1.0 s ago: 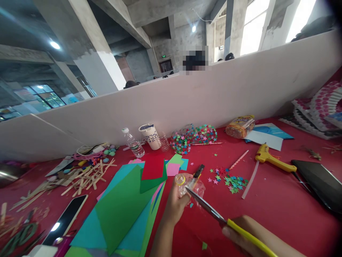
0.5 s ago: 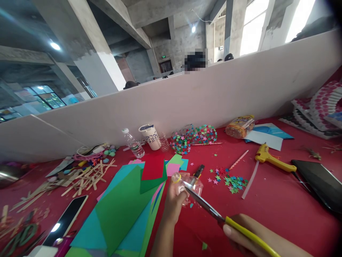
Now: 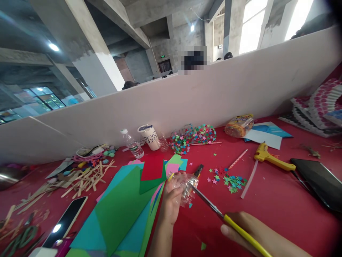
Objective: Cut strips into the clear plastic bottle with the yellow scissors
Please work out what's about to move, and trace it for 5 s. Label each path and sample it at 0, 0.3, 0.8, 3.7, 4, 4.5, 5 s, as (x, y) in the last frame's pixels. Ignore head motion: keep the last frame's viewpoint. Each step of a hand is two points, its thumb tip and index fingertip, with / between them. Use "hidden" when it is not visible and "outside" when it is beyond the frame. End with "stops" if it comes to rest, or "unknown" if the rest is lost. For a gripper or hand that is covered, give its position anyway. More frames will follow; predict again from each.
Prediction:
clear plastic bottle top with yellow neck ring: (184, 187) (180, 185) (181, 185) (185, 187) (192, 190) stops
yellow-handled scissors: (224, 218) (227, 223) (228, 221) hidden (224, 225) (225, 223) (226, 221)
left hand: (180, 186)/(178, 174) (174, 181)/(175, 175) (175, 183)/(177, 175) (182, 187)/(179, 175) (189, 191)/(185, 178) (190, 190)/(186, 178) (191, 194)/(188, 180)
right hand: (218, 230)/(233, 243) (222, 237)/(231, 243) (224, 229)/(235, 245) unknown

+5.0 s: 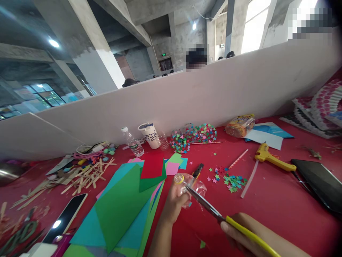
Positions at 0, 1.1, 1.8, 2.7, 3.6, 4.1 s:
clear plastic bottle top with yellow neck ring: (191, 188) (193, 189) (189, 186) (187, 187) (179, 181) (184, 184)
left hand: (191, 192)/(188, 178) (193, 194)/(192, 180) (188, 185)/(183, 175) (183, 184)/(181, 174) (175, 179)/(176, 173) (183, 181)/(182, 174)
right hand: (220, 226)/(236, 246) (219, 226)/(227, 241) (217, 221)/(237, 249) (218, 223)/(228, 237) (221, 235)/(228, 246) (220, 233)/(228, 248)

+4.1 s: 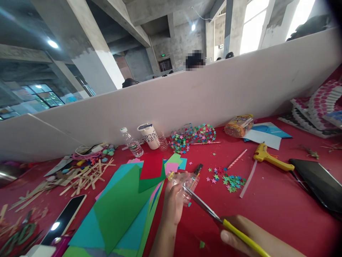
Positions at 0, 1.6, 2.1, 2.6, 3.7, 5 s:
clear plastic bottle top with yellow neck ring: (183, 184) (188, 187) (189, 188) (189, 188) (191, 191) (180, 185)
yellow-handled scissors: (223, 223) hidden (223, 221) (224, 222) (224, 220) (224, 215)
left hand: (182, 182)/(181, 174) (185, 186)/(180, 175) (188, 187)/(184, 177) (189, 189)/(185, 177) (193, 195)/(190, 181) (177, 184)/(176, 174)

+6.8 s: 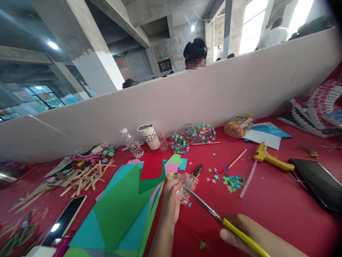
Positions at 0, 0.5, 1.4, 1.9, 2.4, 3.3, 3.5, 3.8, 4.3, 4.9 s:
clear plastic bottle top with yellow neck ring: (182, 186) (183, 185) (187, 187) (191, 189) (192, 190) (179, 183) stops
left hand: (180, 181)/(179, 173) (181, 182)/(178, 174) (187, 185)/(183, 176) (192, 187)/(189, 179) (196, 191)/(192, 180) (177, 181)/(172, 173) (176, 181)/(175, 174) (179, 183)/(177, 175) stops
right hand: (219, 233)/(228, 246) (218, 231)/(229, 249) (218, 227)/(223, 246) (217, 227)/(234, 249) (215, 222)/(230, 242) (218, 223)/(240, 252) (217, 221)/(234, 241) (216, 227)/(230, 241) (220, 228)/(225, 239) (220, 234)/(229, 247)

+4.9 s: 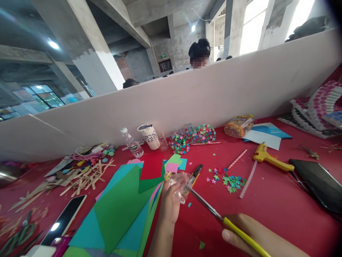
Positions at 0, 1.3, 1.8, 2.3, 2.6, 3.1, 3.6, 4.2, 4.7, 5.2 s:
clear plastic bottle top with yellow neck ring: (180, 185) (184, 187) (184, 186) (188, 188) (186, 188) (191, 189) (190, 189) (185, 185) (179, 183) (184, 186)
yellow-handled scissors: (224, 221) hidden hidden (223, 222) (223, 221) (224, 221) (224, 219) (224, 215) (224, 216) (228, 212)
left hand: (180, 182)/(178, 175) (182, 185)/(178, 175) (182, 184)/(177, 174) (188, 188)/(182, 177) (189, 189)/(183, 177) (193, 193)/(188, 180) (193, 191)/(186, 179) (180, 184)/(177, 172) (177, 184)/(173, 174) (182, 182)/(178, 171)

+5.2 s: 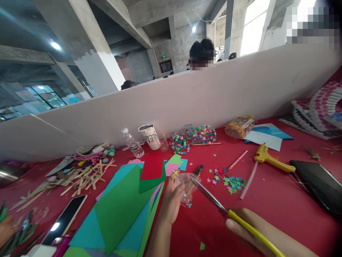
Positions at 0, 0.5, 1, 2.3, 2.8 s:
yellow-handled scissors: (228, 213) (225, 222) (224, 222) hidden (224, 223)
right hand: (222, 222)/(229, 236) (220, 233)/(229, 246) (216, 236)/(227, 247) unknown

